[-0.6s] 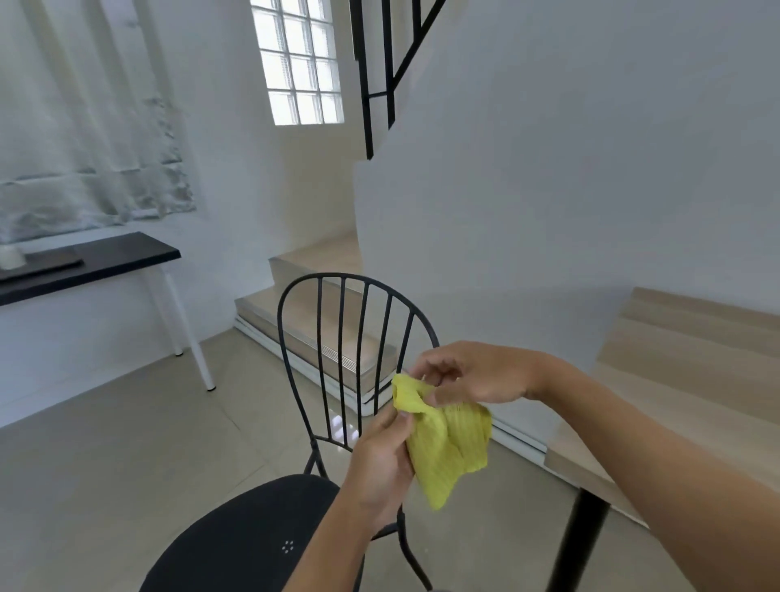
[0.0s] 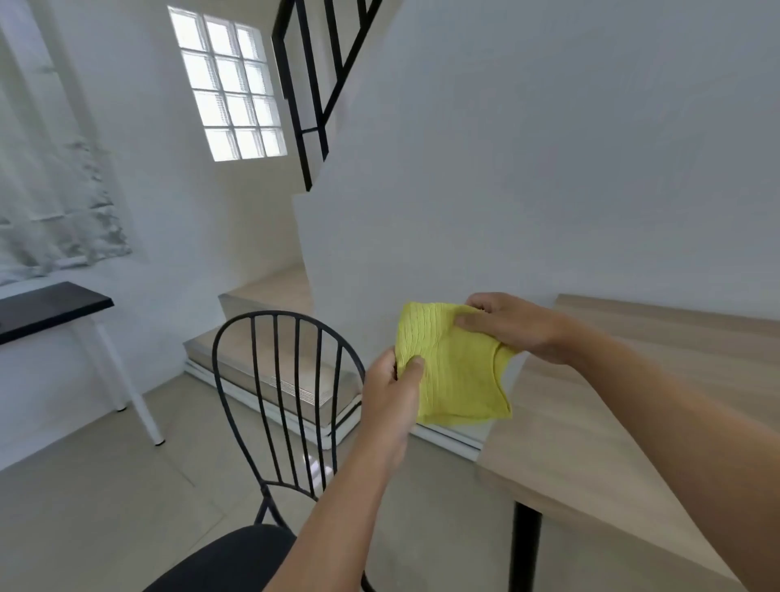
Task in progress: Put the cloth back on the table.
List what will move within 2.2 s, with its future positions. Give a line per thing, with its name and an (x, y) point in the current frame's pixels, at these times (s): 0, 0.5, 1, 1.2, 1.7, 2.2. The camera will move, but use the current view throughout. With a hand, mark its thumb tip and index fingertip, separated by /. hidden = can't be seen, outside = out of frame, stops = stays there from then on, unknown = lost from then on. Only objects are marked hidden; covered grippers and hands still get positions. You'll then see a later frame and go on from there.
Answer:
yellow cloth: (453, 364) (526, 329) (618, 335) (627, 368) (619, 350) (613, 340)
left hand: (421, 358)/(429, 360) (494, 316)/(503, 307) (581, 331)/(588, 316) (591, 366)/(590, 350) (595, 353)/(591, 354) (586, 341)/(577, 324)
right hand: (455, 319)/(464, 331) (558, 312)/(567, 262) (633, 338)/(636, 313) (643, 361)/(653, 343) (639, 354)/(646, 343) (633, 341)/(652, 327)

